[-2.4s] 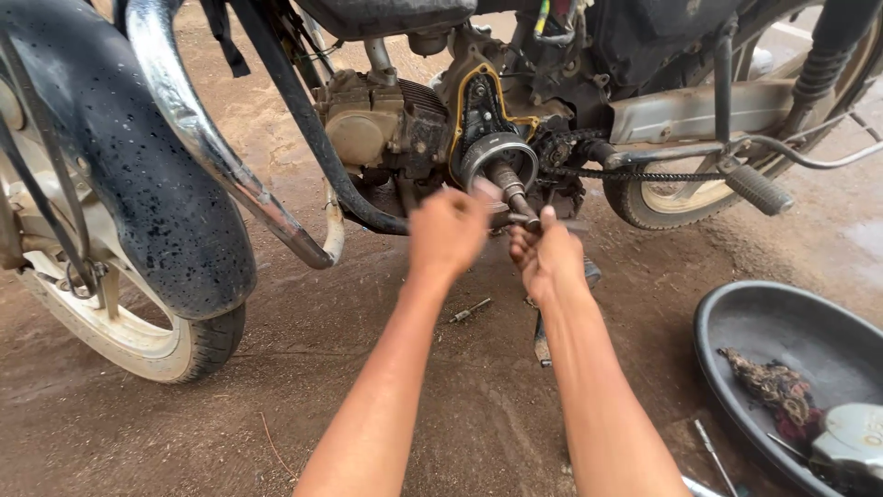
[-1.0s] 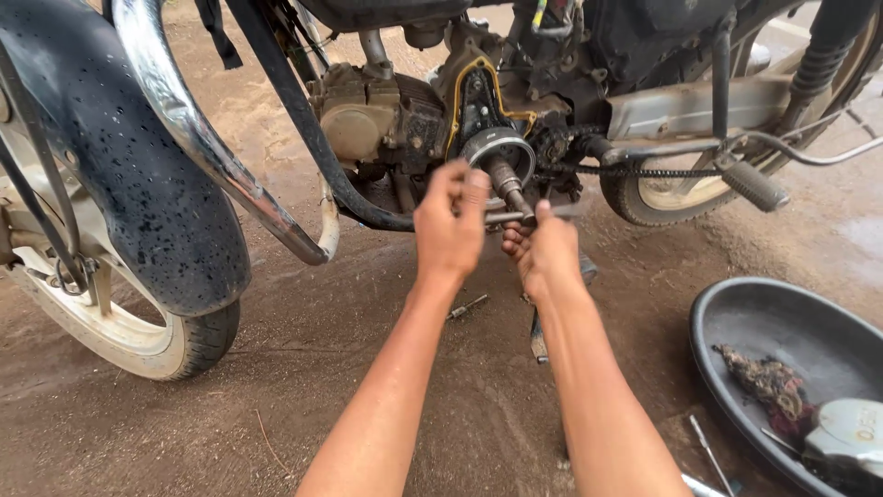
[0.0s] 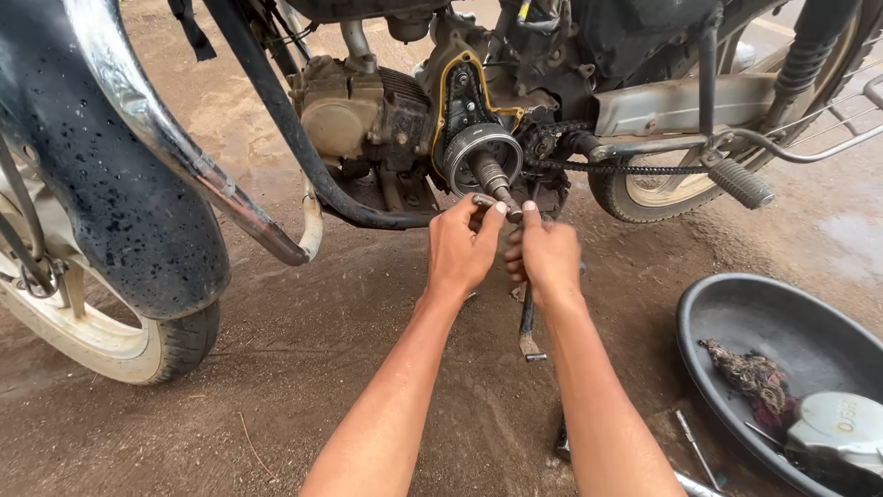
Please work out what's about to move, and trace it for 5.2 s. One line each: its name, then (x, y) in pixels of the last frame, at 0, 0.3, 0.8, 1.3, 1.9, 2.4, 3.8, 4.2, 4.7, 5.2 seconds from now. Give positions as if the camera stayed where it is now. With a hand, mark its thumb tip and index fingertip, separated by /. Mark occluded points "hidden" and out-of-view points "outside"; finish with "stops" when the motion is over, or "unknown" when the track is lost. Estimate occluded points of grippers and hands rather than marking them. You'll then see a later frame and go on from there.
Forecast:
T-handle flywheel puller: (510, 208) (505, 202) (515, 207) (521, 211) (510, 210) (513, 210) (531, 218) stops
left hand: (499, 207)/(498, 213) (462, 183)/(464, 189) (518, 207)/(504, 221) (470, 190)/(470, 206) (496, 211)/(497, 221) (472, 180)/(470, 199) (516, 165)/(499, 180) (490, 184)/(481, 200) (502, 166)/(495, 187) (500, 191)/(495, 212)
right hand: (531, 210)/(519, 234) (501, 218)/(517, 193) (538, 204)/(516, 217) (547, 212)/(539, 218) (531, 203)/(516, 229) (530, 191)/(523, 208) (542, 204)/(523, 211) (584, 213)/(580, 233) (545, 194)/(524, 207) (580, 206)/(574, 214)

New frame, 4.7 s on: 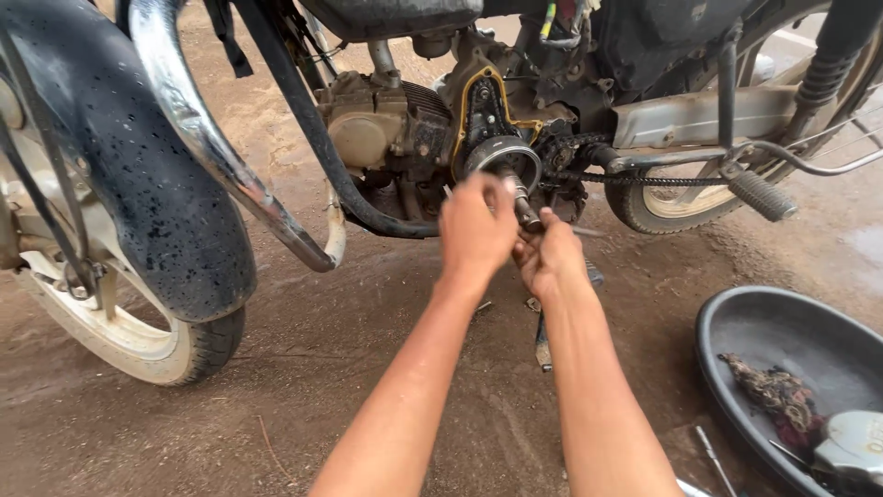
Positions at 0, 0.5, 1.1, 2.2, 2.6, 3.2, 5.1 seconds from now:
T-handle flywheel puller: (528, 218) (531, 222) (529, 204) (532, 211) (535, 223) (528, 244) (528, 244)
left hand: (507, 175)/(501, 196) (506, 199)/(501, 220) (504, 211)/(504, 209) (531, 201)/(545, 227) (502, 131)/(496, 176) (504, 157)/(505, 183) unknown
right hand: (551, 202)/(530, 214) (585, 213)/(579, 222) (528, 199)/(532, 206) (550, 182)/(557, 201) (562, 171)/(549, 207) (608, 228)/(629, 232) unknown

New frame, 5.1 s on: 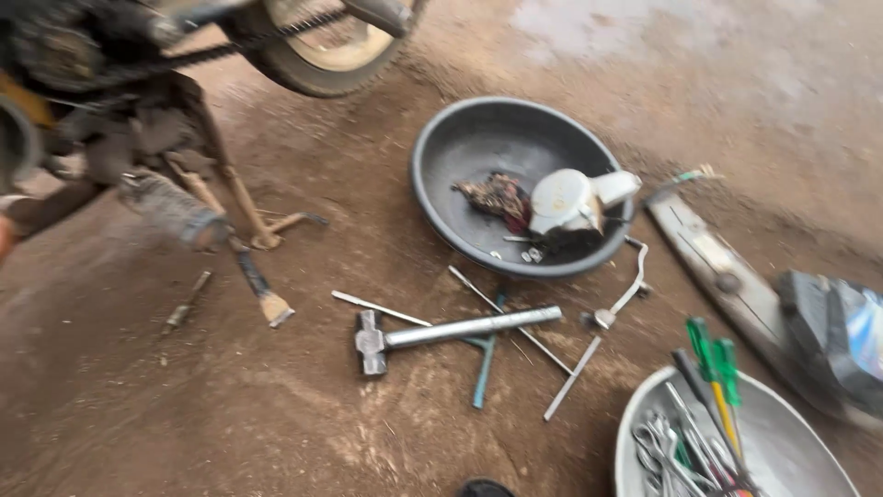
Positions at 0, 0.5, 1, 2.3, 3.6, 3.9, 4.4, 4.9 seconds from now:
large silver open-end wrench: hidden hidden outside hidden hidden hidden (284, 344) (333, 387)

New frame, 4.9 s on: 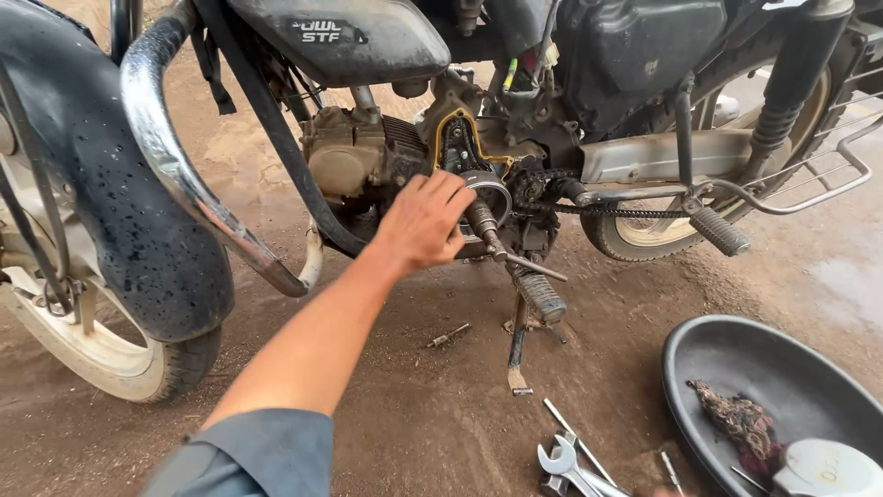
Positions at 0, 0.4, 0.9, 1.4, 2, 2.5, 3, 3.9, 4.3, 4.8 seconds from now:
T-handle flywheel puller: (497, 250) (502, 250) (511, 253) (497, 225) (506, 244) (497, 233) (499, 232) (520, 248) (519, 249) (534, 246)
left hand: (457, 226)/(468, 183) (501, 251)/(483, 248) (474, 232)/(458, 244) (449, 228)/(466, 253) (493, 242)/(488, 264) (486, 208)/(485, 227) (486, 205)/(485, 207) (501, 221)/(495, 243) (494, 232)/(485, 249) (495, 230)/(487, 250)
right hand: (641, 466)/(648, 469) (556, 284)/(553, 267) (524, 266)/(511, 248) (493, 216)/(490, 235) (561, 223)/(553, 232) (498, 243)/(511, 235) (495, 238)/(498, 233) (526, 247)/(529, 227) (527, 224)/(522, 223) (582, 278)/(588, 257)

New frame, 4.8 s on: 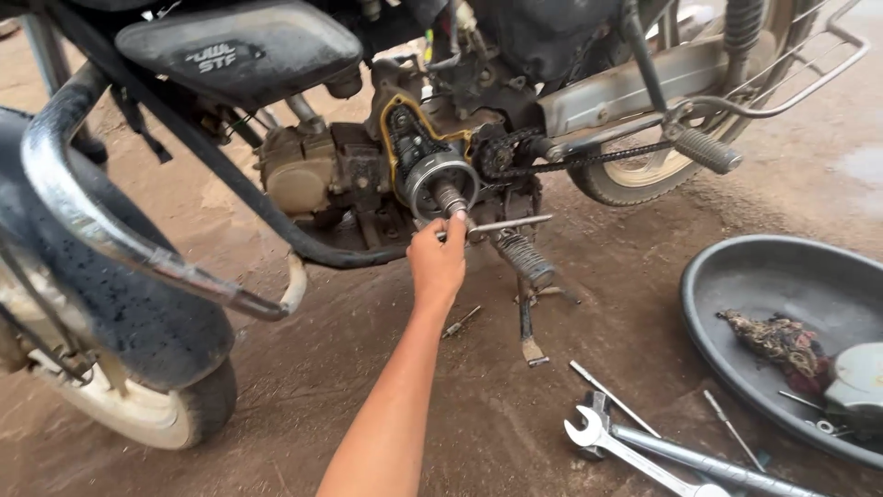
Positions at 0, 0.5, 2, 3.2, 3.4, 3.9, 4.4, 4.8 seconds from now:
T-handle flywheel puller: (468, 226) (474, 230) (473, 215) (484, 211) (484, 213) (463, 198) (479, 212) (486, 217)
left hand: (460, 212)/(460, 234) (465, 215)/(466, 240) (422, 203)/(445, 232) (460, 223)/(472, 244) (442, 220)/(456, 252) (447, 199)/(453, 210) (464, 206)/(464, 220) (461, 216)/(470, 239)
right hand: (560, 239)/(564, 217) (628, 273)/(635, 229) (475, 229)/(487, 192) (499, 182)/(529, 178) (499, 212)/(497, 169) (473, 220)/(478, 182) (496, 189)/(482, 212) (529, 180)/(562, 172)

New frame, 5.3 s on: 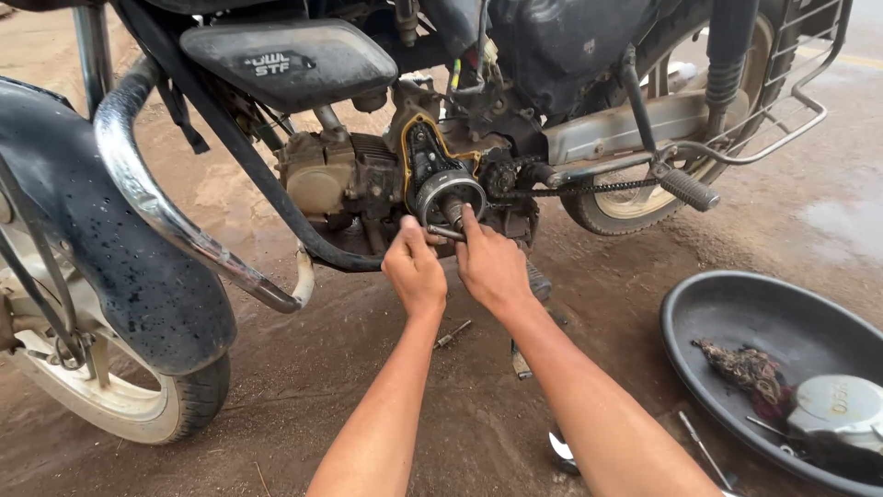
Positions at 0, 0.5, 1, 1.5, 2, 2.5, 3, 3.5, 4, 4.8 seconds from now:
left hand: (413, 218)/(434, 240) (402, 207)/(412, 214) (454, 233)/(459, 252) (403, 234)/(426, 261) (472, 259)/(475, 250) (472, 254)/(473, 250) (453, 233)/(452, 242) (443, 233)/(452, 245) (459, 232)/(460, 246) (462, 232)/(478, 243)
right hand: (458, 247)/(468, 205) (451, 231)/(465, 195) (484, 205)/(476, 221) (455, 238)/(450, 204) (443, 225)/(454, 193) (486, 188)/(478, 204) (476, 250)/(475, 203) (476, 210)/(465, 235) (478, 243)/(474, 197) (511, 177)/(497, 186)

